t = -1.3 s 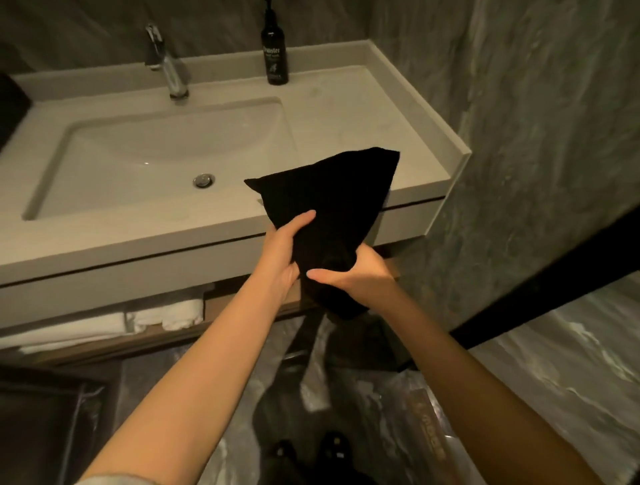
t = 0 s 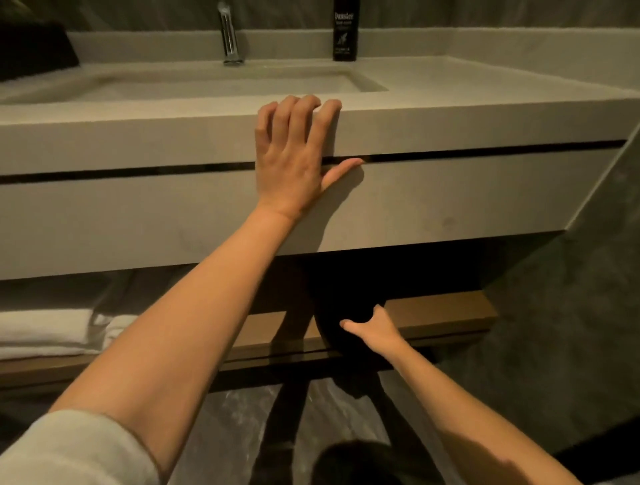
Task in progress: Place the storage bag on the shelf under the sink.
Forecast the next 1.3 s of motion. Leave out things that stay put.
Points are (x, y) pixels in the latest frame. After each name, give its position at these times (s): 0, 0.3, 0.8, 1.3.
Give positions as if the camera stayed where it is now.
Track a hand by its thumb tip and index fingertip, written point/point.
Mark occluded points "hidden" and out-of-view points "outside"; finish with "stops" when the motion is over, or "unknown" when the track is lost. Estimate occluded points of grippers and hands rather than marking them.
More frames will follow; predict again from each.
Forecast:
black drawstring storage bag: (350, 300) (335, 289) stops
right hand: (340, 323)/(354, 304) (329, 312)/(342, 295) (324, 295)/(346, 290) (328, 311)/(350, 291)

